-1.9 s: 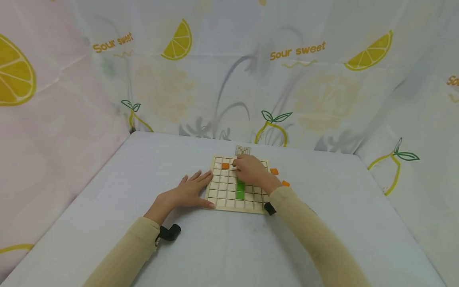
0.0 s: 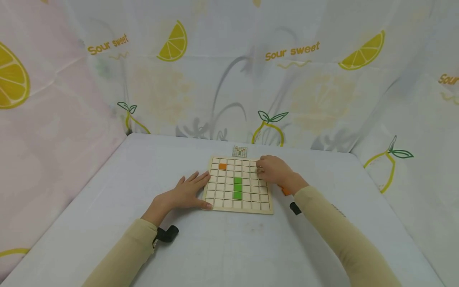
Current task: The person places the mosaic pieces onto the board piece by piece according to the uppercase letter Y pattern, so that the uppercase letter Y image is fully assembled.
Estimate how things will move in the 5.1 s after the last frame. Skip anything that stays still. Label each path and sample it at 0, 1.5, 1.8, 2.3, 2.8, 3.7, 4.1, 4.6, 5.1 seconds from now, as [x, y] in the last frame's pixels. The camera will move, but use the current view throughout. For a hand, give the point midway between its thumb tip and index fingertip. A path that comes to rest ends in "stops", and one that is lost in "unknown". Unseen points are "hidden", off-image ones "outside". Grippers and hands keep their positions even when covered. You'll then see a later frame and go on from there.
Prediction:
orange square mosaic tile: hidden [272, 171] [272, 170] [270, 169] [265, 169] [253, 171] [250, 171] [245, 170] [241, 170]
right hand: [256, 171] [270, 173] [270, 173] [269, 172] [262, 172] [250, 174] [247, 174] [241, 173] [237, 173]

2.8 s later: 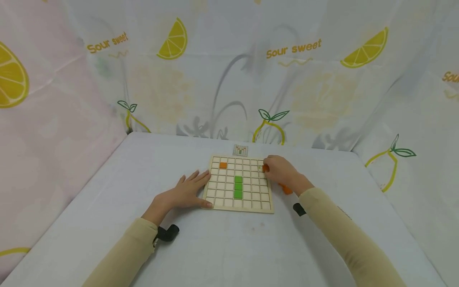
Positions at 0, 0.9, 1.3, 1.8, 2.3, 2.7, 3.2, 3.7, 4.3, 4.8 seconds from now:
orange square mosaic tile: [266, 168] [254, 170] [250, 170] [245, 169] [242, 169] [236, 170] [232, 171] stops
right hand: [262, 171] [251, 173] [247, 173] [242, 172] [238, 172] [233, 173] [229, 173] stops

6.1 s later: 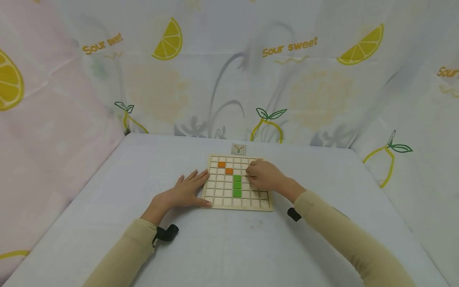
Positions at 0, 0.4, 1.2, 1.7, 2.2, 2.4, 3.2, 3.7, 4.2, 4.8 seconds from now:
orange square mosaic tile: hidden hidden hidden hidden hidden [282, 180] [283, 179] [281, 176] [275, 172] [265, 172]
right hand: [244, 176] [249, 177] [261, 177] [268, 178] [273, 179] [276, 180] [279, 181] [277, 179] [269, 174] [260, 173]

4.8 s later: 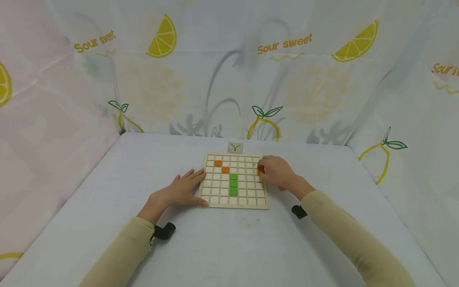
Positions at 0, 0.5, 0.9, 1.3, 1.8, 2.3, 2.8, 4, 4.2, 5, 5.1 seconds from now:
orange square mosaic tile: [261, 170] [254, 169] [249, 169] [245, 169] stops
right hand: [256, 171] [249, 171] [244, 171] [240, 170] [237, 170] [238, 170] [241, 172] [260, 177] [264, 178] [273, 184] [274, 184]

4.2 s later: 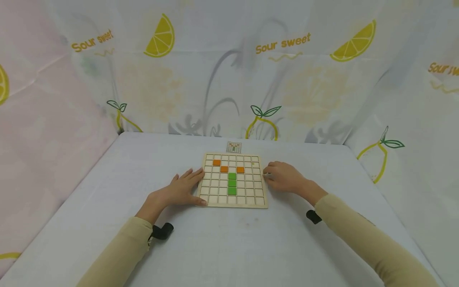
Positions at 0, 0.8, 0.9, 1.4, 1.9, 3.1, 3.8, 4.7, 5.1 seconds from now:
orange square mosaic tile: hidden hidden hidden [281, 185] [282, 184] [273, 174] [268, 169] [258, 163] [253, 162]
right hand: [262, 178] [271, 183] [272, 184] [277, 187] [278, 188] [268, 177] [262, 171] [253, 166] [249, 165]

